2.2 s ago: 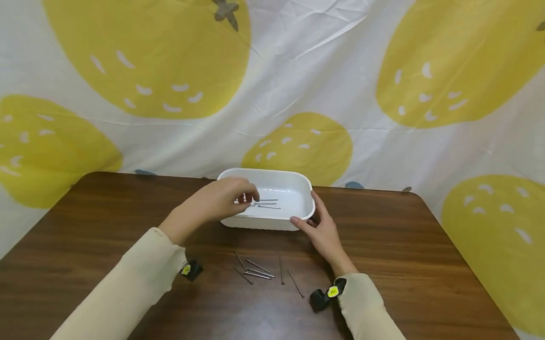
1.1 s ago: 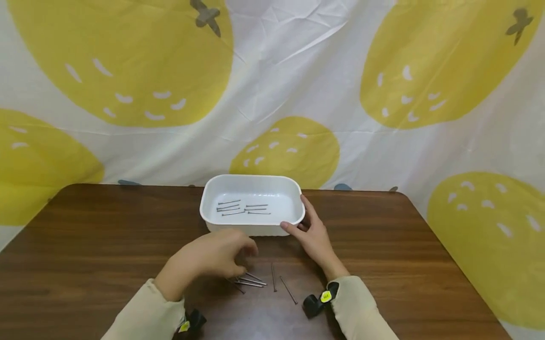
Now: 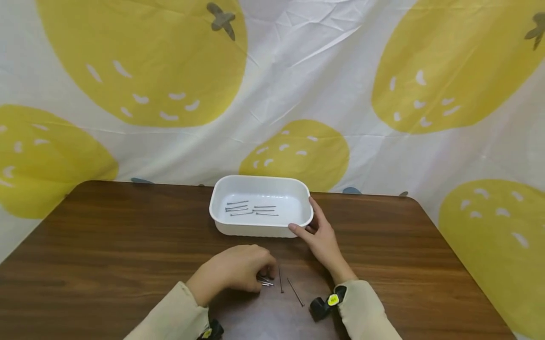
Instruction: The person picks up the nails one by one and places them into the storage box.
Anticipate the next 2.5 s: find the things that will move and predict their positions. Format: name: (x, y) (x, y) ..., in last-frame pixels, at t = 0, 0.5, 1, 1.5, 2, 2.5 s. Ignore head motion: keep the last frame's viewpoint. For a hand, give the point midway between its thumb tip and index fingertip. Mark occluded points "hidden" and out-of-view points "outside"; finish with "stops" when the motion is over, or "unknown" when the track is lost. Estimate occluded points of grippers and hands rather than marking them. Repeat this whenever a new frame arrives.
steel nail: (267, 279) (264, 277) (266, 275) (265, 270) (264, 256) (266, 228)
left hand: (267, 275) (267, 273) (268, 271) (270, 264) (269, 252) (273, 226)

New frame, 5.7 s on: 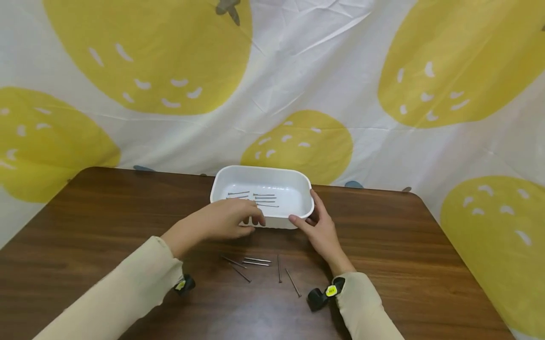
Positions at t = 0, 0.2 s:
left hand: (261, 225) (253, 235)

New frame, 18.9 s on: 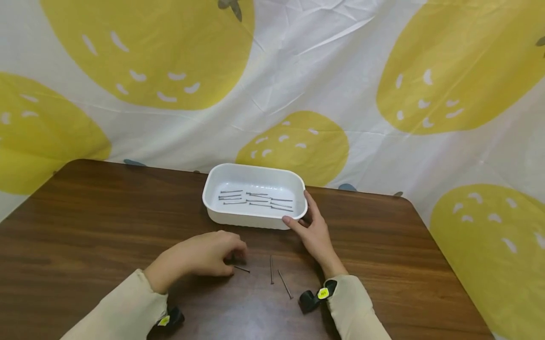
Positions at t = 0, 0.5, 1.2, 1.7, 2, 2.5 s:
steel nail: (239, 268) (241, 269) (243, 270) (259, 232) (271, 209) (280, 192)
left hand: (242, 259) (241, 260) (241, 261) (259, 230) (271, 209) (283, 192)

